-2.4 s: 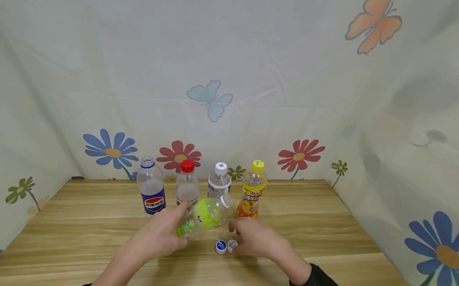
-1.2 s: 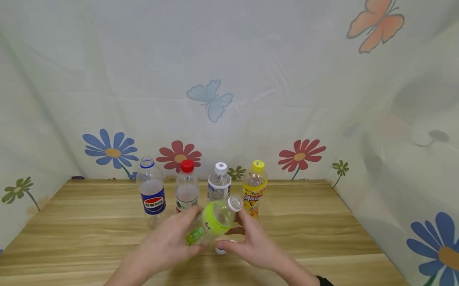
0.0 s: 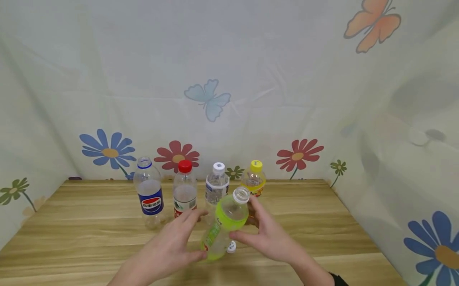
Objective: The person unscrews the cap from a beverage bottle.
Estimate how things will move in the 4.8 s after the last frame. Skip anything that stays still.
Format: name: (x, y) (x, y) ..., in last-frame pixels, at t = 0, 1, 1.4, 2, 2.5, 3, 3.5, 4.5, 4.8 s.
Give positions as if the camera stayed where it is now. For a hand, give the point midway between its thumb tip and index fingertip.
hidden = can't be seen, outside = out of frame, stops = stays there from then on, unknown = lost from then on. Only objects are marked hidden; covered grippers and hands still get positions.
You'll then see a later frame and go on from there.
green-label plastic bottle: (226, 224) (272, 211) (282, 203) (282, 195) (278, 191) stops
left hand: (213, 229) (209, 225) (208, 224) (207, 223) (204, 219) (201, 215) (197, 211) (192, 195) (190, 194)
right hand: (234, 213) (274, 197) (285, 189) (286, 184) (284, 182) (283, 181) (283, 181) (295, 169) (287, 175)

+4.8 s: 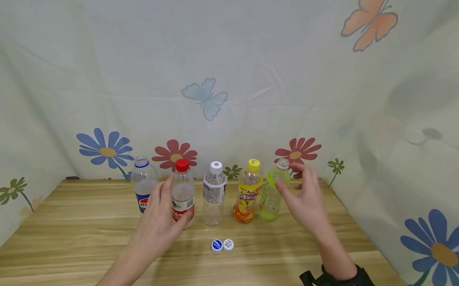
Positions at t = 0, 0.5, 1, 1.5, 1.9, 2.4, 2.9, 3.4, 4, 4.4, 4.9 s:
clear water bottle with red-and-white label: (183, 195) (183, 195) (183, 196) (183, 197) (183, 197) (183, 200) (182, 207) (187, 216) (193, 227) (194, 228) (196, 225)
red bottle cap: (182, 165) (182, 165) (182, 166) (182, 165) (182, 166) (186, 169) (197, 178) (211, 194) (225, 207) (229, 208) (235, 206)
left hand: (188, 193) (188, 189) (188, 187) (189, 182) (188, 184) (189, 188) (193, 196) (200, 209) (208, 218) stops
right hand: (285, 174) (267, 185) (255, 198) (250, 205) (245, 210) (241, 214) (237, 218) (233, 213) (227, 204) (226, 206) (233, 205)

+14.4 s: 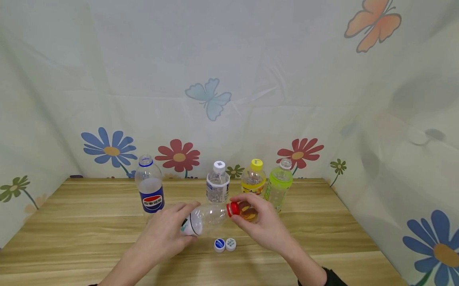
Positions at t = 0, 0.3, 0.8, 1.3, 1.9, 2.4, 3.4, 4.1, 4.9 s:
clear water bottle with red-and-white label: (195, 222) (195, 223) (196, 224) (196, 223) (196, 223) (196, 224) (194, 222) (191, 218) (188, 213)
red bottle cap: (234, 208) (234, 210) (234, 211) (235, 210) (235, 209) (235, 211) (238, 206) (240, 218) (245, 234)
left hand: (204, 219) (205, 219) (205, 220) (205, 220) (205, 220) (205, 221) (204, 218) (200, 213) (196, 208)
right hand: (234, 207) (236, 200) (236, 205) (235, 206) (234, 205) (237, 205) (237, 205) (239, 217) (245, 235)

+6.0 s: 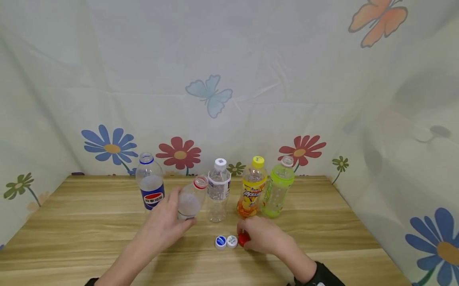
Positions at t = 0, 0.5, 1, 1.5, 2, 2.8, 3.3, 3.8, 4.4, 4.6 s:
clear water bottle with red-and-white label: (187, 208) (187, 205) (186, 200) (187, 197) (188, 193) stops
left hand: (195, 202) (194, 200) (194, 195) (192, 192) (192, 187) (193, 185) stops
right hand: (245, 240) (245, 240) (248, 222) (260, 187) (264, 175) (261, 176) stops

